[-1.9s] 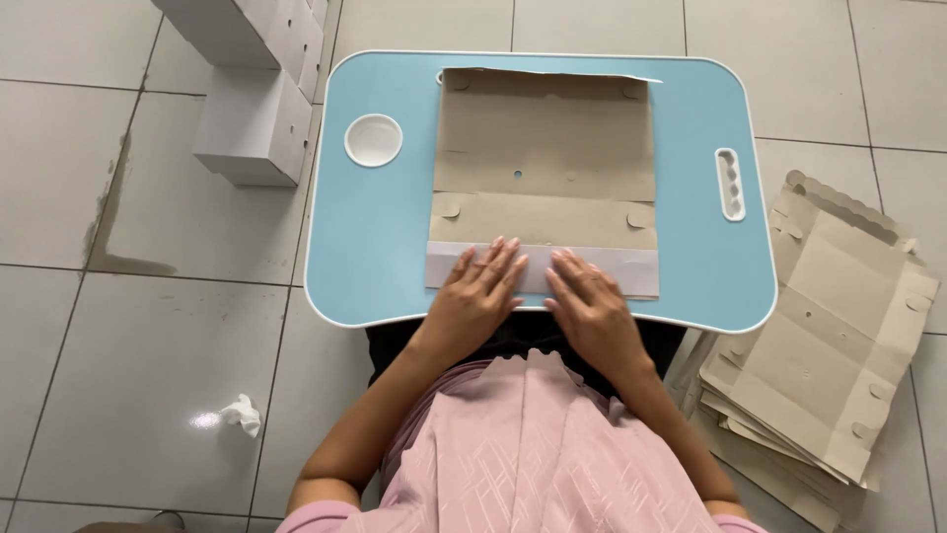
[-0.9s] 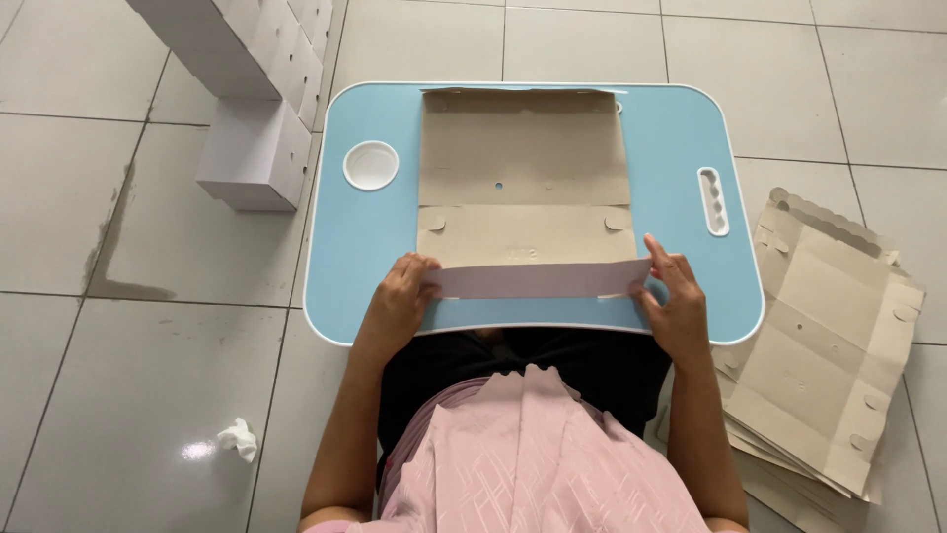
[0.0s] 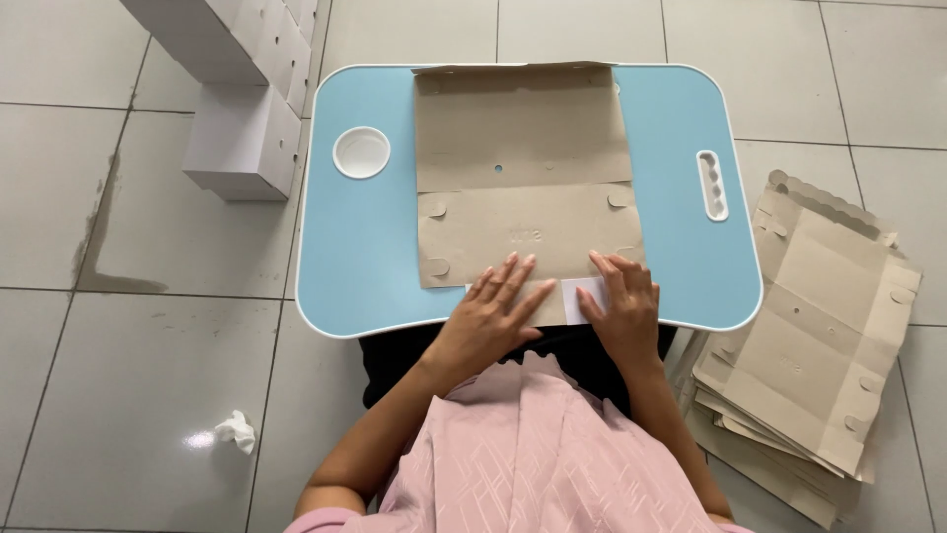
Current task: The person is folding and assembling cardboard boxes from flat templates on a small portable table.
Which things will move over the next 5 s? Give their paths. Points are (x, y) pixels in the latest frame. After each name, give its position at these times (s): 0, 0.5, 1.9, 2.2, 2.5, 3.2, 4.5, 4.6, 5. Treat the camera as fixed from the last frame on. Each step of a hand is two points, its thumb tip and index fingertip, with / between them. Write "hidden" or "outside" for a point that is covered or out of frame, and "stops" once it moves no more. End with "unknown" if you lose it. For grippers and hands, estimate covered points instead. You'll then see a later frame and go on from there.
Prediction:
left hand: (545, 330)/(554, 283) (547, 308)/(572, 283) (428, 232)/(420, 185) (487, 214)/(478, 171) (556, 209)/(555, 165) (561, 223)/(568, 182) (472, 106)/(478, 111) (481, 114)/(459, 87) (483, 111)/(452, 33)
right hand: (579, 286)/(593, 255) (674, 220)/(680, 193) (549, 211)/(563, 167) (549, 213)/(562, 169) (549, 212)/(561, 168) (608, 87)/(595, 71) (555, 99)/(558, 73) (554, 101)/(556, 74) (546, 98)/(603, 28)

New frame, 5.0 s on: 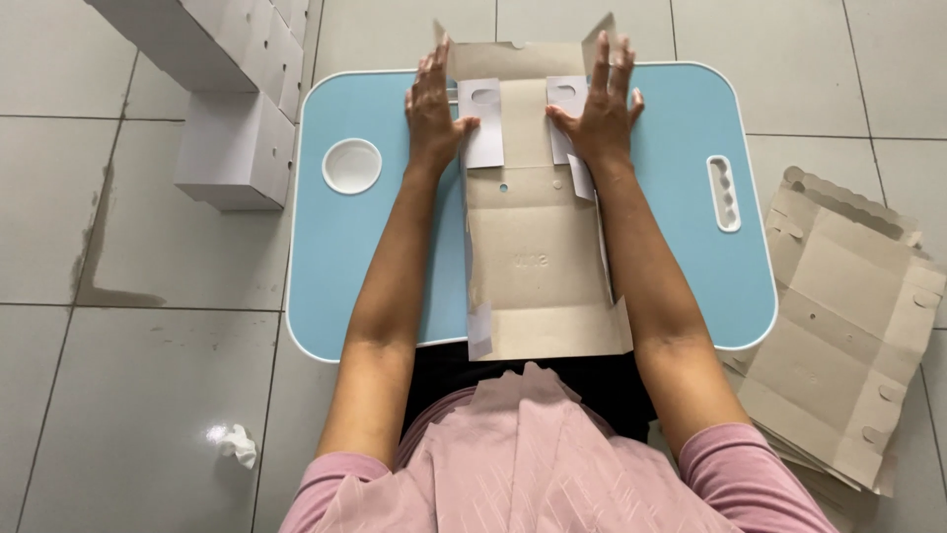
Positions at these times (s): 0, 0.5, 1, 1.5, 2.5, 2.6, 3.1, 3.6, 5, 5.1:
white cardboard box with brown interior (folding template): (533, 195) (531, 190) (527, 192) (521, 196) (518, 198) (519, 198) (512, 193) (511, 195) (478, 171) (478, 171)
left hand: (479, 121)/(444, 43) (499, 98)/(484, 60) (466, 231)/(452, 182) (503, 271)/(484, 216) (485, 353)/(483, 329) (481, 346)/(481, 323) (455, 295)/(454, 279) (429, 285)/(433, 247) (520, 286)/(518, 257) (521, 285)/(518, 257)
right hand: (544, 106)/(604, 34) (544, 93)/(558, 62) (595, 236)/(594, 184) (542, 272)/(560, 218) (574, 338)/(575, 333) (572, 339)/(572, 336) (583, 298)/(584, 286) (584, 281)/(608, 312) (556, 275)/(548, 268) (557, 275)/(546, 271)

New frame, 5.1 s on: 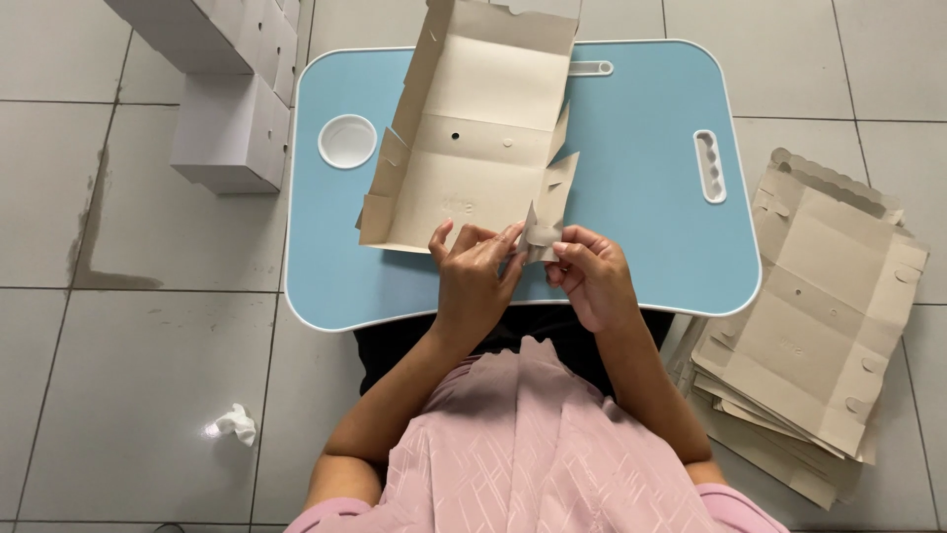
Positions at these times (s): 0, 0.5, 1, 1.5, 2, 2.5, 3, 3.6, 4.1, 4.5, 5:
white cardboard box with brown interior (folding template): (481, 141) (485, 141) (508, 143) (534, 146) (545, 147) (546, 148) (516, 143) (504, 142) (507, 127) stops
left hand: (524, 254)/(522, 225) (532, 261)/(533, 233) (503, 241)/(512, 216) (495, 244)/(494, 211) (515, 247)/(505, 211) (522, 245)/(508, 212) (456, 220)/(450, 188) (590, 122)/(592, 122) (545, 115)/(570, 83) (552, 141)/(573, 123) (563, 155)/(579, 139)
right hand: (559, 246)/(548, 242) (550, 240)/(549, 240) (597, 218)/(586, 224) (514, 283)/(526, 251) (549, 264)/(549, 241) (541, 264)/(536, 244) (548, 236)/(539, 226) (583, 164)/(607, 193) (600, 133)/(592, 148) (588, 134)/(594, 151) (591, 121)/(587, 142)

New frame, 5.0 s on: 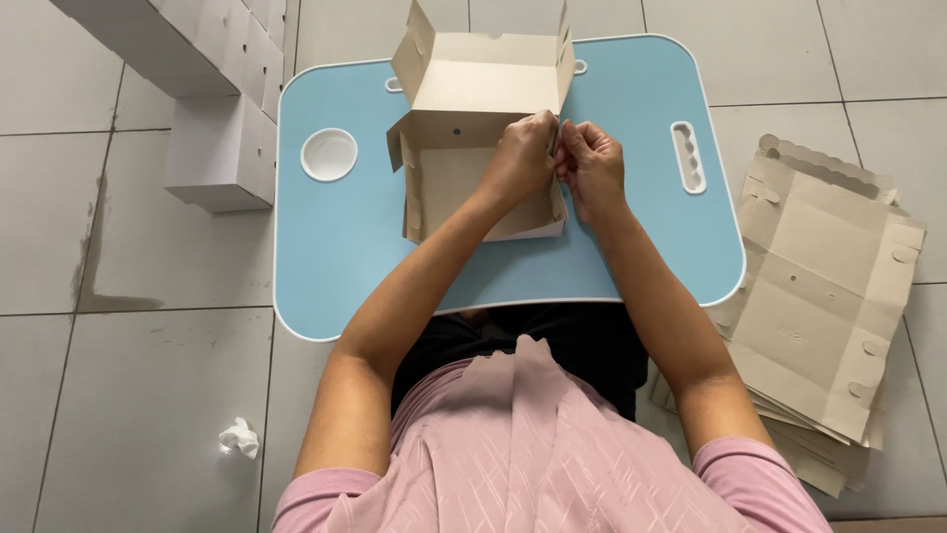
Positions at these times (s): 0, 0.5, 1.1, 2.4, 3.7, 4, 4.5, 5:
white cardboard box with brown interior (folding template): (482, 130) (482, 134) (486, 128) (510, 119) (491, 127) (486, 128) (491, 126) (485, 110)
left hand: (541, 156)/(556, 140) (396, 127)/(390, 132) (391, 140)/(391, 144) (439, 156)/(439, 133) (408, 128)/(407, 142) (381, 100)/(397, 112) (429, 83)/(431, 96) (417, 73)/(420, 75)
right hand: (565, 121)/(563, 142) (555, 134)/(567, 113) (400, 113)/(408, 124) (471, 147)/(459, 124) (496, 121)/(469, 108) (604, 53)/(587, 54) (547, 60)/(555, 79) (528, 73)/(585, 6)

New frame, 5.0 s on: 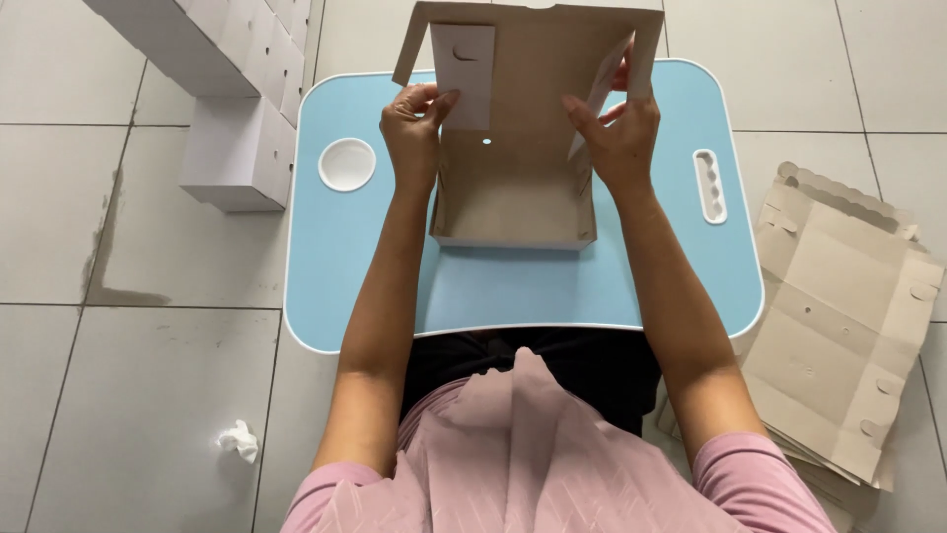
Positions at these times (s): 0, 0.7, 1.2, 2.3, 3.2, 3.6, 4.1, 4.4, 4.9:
white cardboard box with brown interior (folding template): (521, 133) (509, 134) (522, 120) (468, 112) (482, 115) (522, 119) (536, 141) stops
left hand: (454, 92)/(457, 94) (616, 105)/(591, 79) (526, 60)/(523, 79) (538, 110)/(546, 92) (553, 137)/(574, 89) (440, 117)/(412, 89) (509, 140)/(472, 102) (519, 143)/(493, 115) (522, 146)/(509, 131)
right hand: (567, 98)/(629, 35) (559, 99)/(611, 54) (534, 126)/(598, 60) (564, 108)/(586, 110) (564, 110)/(584, 109) (628, 87)/(647, 80) (599, 110)/(602, 122) (519, 128)/(515, 89) (563, 33)/(558, 57)

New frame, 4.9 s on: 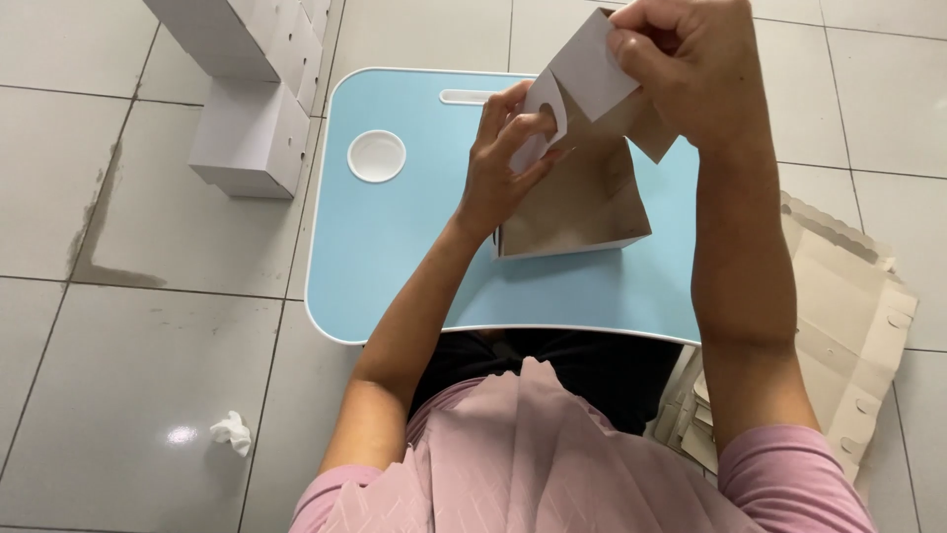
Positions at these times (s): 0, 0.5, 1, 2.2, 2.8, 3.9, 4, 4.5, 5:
white cardboard box with brown interior (folding template): (580, 145) (604, 142) (599, 141) (598, 141) (579, 126) (551, 154) (551, 154) (551, 148) (542, 131)
left hand: (563, 144)/(554, 129) (527, 127)/(523, 122) (530, 133)/(525, 131) (544, 141)/(501, 74) (481, 105)/(488, 87) (452, 94)/(436, 57) (475, 97)/(459, 64) (500, 136)/(489, 95) (482, 125)/(463, 92)
right hand: (622, 37)/(614, 60) (557, 111)/(558, 113) (542, 139)/(546, 126) (617, 159)/(615, 152) (653, 113)/(642, 115) (641, 117)/(654, 73) (651, 119)/(666, 71) (596, 154)/(604, 105) (609, 129)/(612, 100)

